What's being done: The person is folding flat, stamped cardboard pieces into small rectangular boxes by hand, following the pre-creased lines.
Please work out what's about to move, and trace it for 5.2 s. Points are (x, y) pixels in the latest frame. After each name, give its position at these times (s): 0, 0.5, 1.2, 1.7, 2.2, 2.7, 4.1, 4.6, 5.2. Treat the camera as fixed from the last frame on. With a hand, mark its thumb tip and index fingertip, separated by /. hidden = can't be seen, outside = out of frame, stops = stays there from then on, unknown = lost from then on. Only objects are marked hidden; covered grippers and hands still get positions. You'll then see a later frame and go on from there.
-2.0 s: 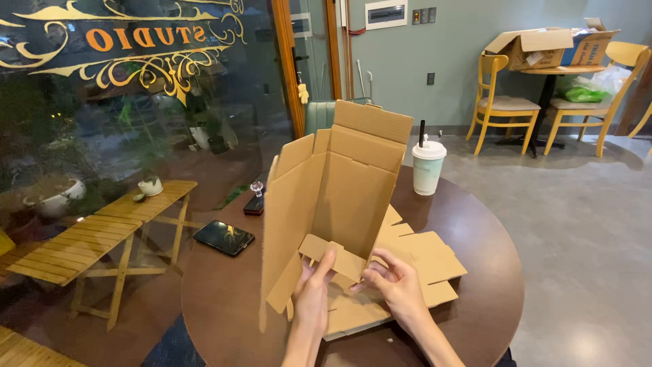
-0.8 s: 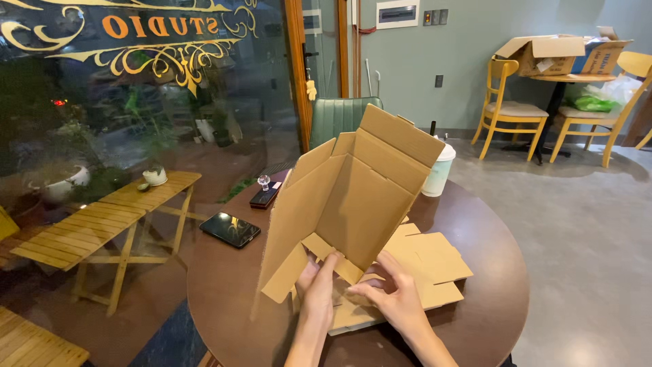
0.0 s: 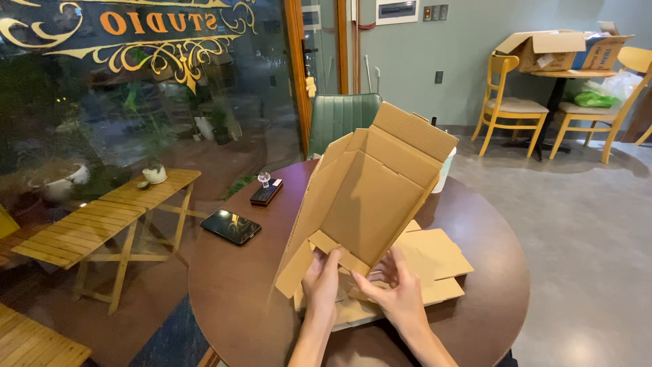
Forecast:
brown cardboard mailer box: (359, 199) (346, 203) (363, 202) (352, 200) (352, 200) (347, 203) (390, 197) stops
left hand: (340, 253)/(336, 242) (336, 254)/(338, 246) (336, 252)/(339, 251) (334, 251)/(334, 246) (340, 253)/(335, 245) (341, 256)/(336, 251) (353, 246)/(337, 213) (353, 244)/(339, 211) (367, 243)/(348, 212)
right hand: (353, 277)/(371, 243) (353, 281)/(390, 228) (356, 276)/(356, 275) (353, 279)/(373, 249) (353, 278)/(404, 231) (353, 277)/(396, 229) (386, 266)/(366, 249) (391, 272)/(369, 243) (390, 275)/(367, 243)

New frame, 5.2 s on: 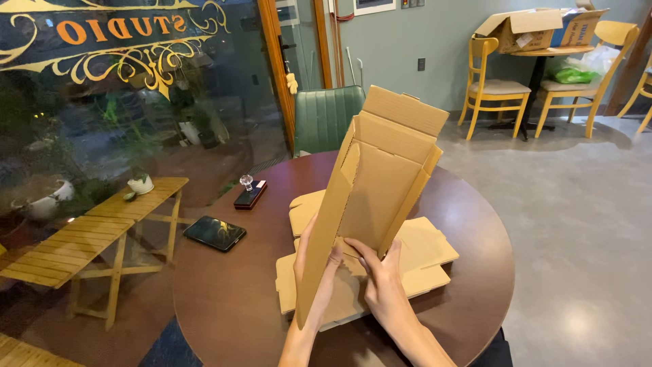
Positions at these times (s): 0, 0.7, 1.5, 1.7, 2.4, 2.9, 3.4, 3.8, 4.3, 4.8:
brown cardboard mailer box: (369, 192) (368, 193) (367, 196) (368, 193) (360, 193) (332, 195) (344, 193) stops
left hand: (341, 242)/(323, 211) (324, 243)/(315, 216) (321, 248)/(311, 220) (324, 246)/(311, 219) (332, 247)/(312, 226) (322, 246)/(320, 240) (315, 242)/(316, 226) (313, 243)/(317, 232) (315, 238)/(315, 219) (310, 238)/(309, 232)
right hand: (372, 270)/(346, 240) (376, 276)/(345, 241) (372, 273)/(344, 259) (372, 274)/(343, 247) (360, 263)/(344, 250) (350, 264)/(378, 225) (352, 258)/(353, 234) (352, 258)/(353, 235) (356, 255)/(357, 233) (358, 255)/(361, 239)

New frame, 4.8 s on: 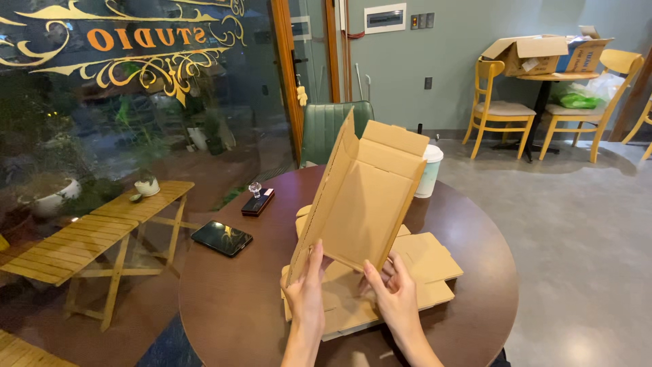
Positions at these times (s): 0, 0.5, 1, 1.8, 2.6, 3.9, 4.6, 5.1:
brown cardboard mailer box: (359, 206) (358, 207) (363, 209) (365, 260) (387, 226) (353, 243) (359, 237) (359, 233)
left hand: (320, 246)/(319, 241) (318, 247)/(320, 243) (341, 251)/(331, 243) (315, 235)/(322, 241) (314, 233)/(311, 209) (333, 265)/(323, 240) (347, 300)/(341, 251) (355, 293)/(346, 260)
right hand: (366, 265)/(369, 250) (361, 268)/(365, 255) (365, 266)/(371, 251) (423, 261)/(411, 254) (406, 246)/(405, 238) (374, 263)/(374, 236) (378, 243)/(373, 252) (382, 242)/(376, 244)

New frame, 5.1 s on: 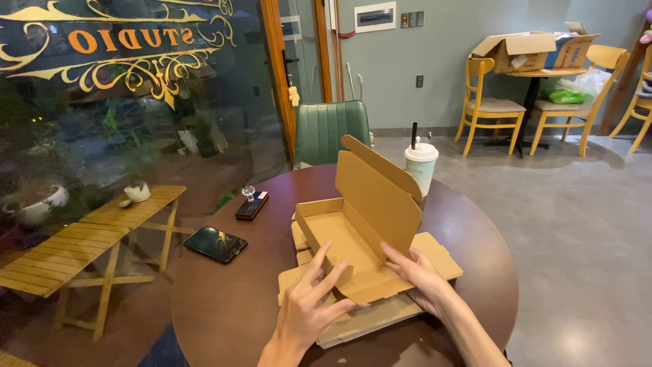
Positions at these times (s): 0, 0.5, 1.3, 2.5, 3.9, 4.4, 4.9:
brown cardboard mailer box: (359, 236) (358, 234) (352, 238) (347, 222) (358, 242) (337, 261) (339, 266)
left hand: (356, 299)/(347, 265) (365, 302)/(349, 269) (352, 295)/(348, 265) (353, 280)/(363, 256) unknown
right hand: (382, 245)/(376, 246) (399, 235)/(374, 240) (389, 246)/(379, 242) (383, 237)/(384, 239) (380, 234)/(365, 232) (371, 247)/(356, 240) (358, 250)/(347, 251)

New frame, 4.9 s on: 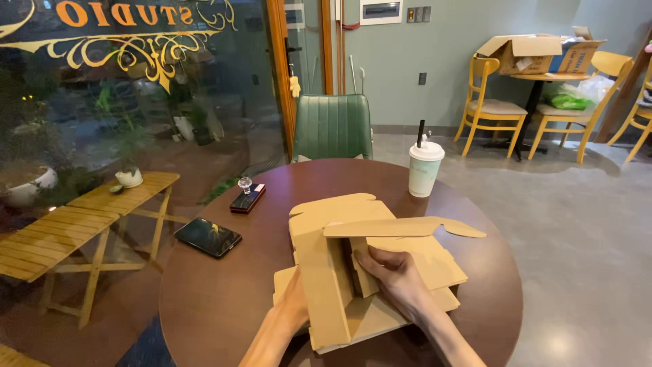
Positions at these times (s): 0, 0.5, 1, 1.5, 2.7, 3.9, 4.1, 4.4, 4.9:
brown cardboard mailer box: (338, 270) (349, 268) (348, 259) (360, 243) (379, 219) (372, 213) (368, 206) (368, 205) (380, 221)
left hand: outside/(353, 347) (356, 304)/(348, 254) (355, 287)/(348, 246) (352, 281)/(330, 232) (358, 267)/(342, 244) (355, 266)/(340, 242) (353, 262)/(337, 235) (353, 262)/(336, 233) (357, 269)/(345, 242)
right hand: (359, 254)/(348, 254) (357, 263)/(363, 273) (347, 261)/(365, 256) (356, 247)/(363, 253) (355, 244)/(352, 243) (356, 244)/(364, 243) (367, 232)/(362, 234) (372, 228)/(369, 232) (354, 245)/(352, 235)

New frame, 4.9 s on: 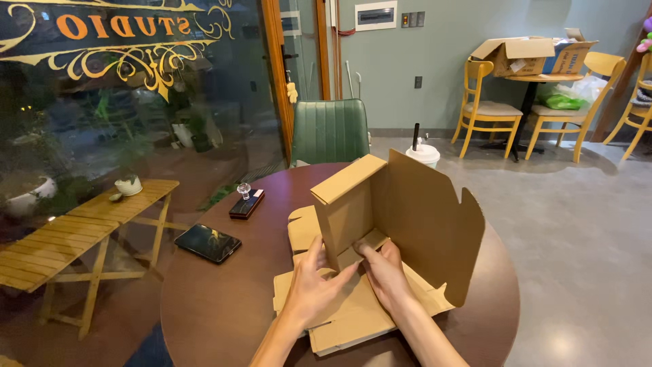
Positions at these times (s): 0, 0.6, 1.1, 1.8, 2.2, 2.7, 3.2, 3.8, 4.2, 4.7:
brown cardboard mailer box: (377, 219) (376, 213) (371, 212) (366, 203) (364, 203) (387, 223) (380, 218) (372, 204) (358, 200) (336, 202)
left hand: (356, 266)/(344, 240) (357, 264)/(344, 242) (356, 265)/(343, 241) (351, 261)/(334, 236) (352, 260)/(332, 232) (355, 266)/(342, 242) (354, 265)/(342, 239) (353, 259)/(338, 239) (350, 257)/(332, 236) (348, 257)/(328, 242)
right hand: (353, 243)/(351, 233) (354, 245)/(353, 243) (353, 246)/(378, 256) (368, 231)/(363, 232) (367, 232)/(358, 227) (355, 241)/(355, 238) (359, 239)/(368, 243) (381, 228)/(366, 226) (384, 225)/(372, 220) (364, 237)/(365, 236)

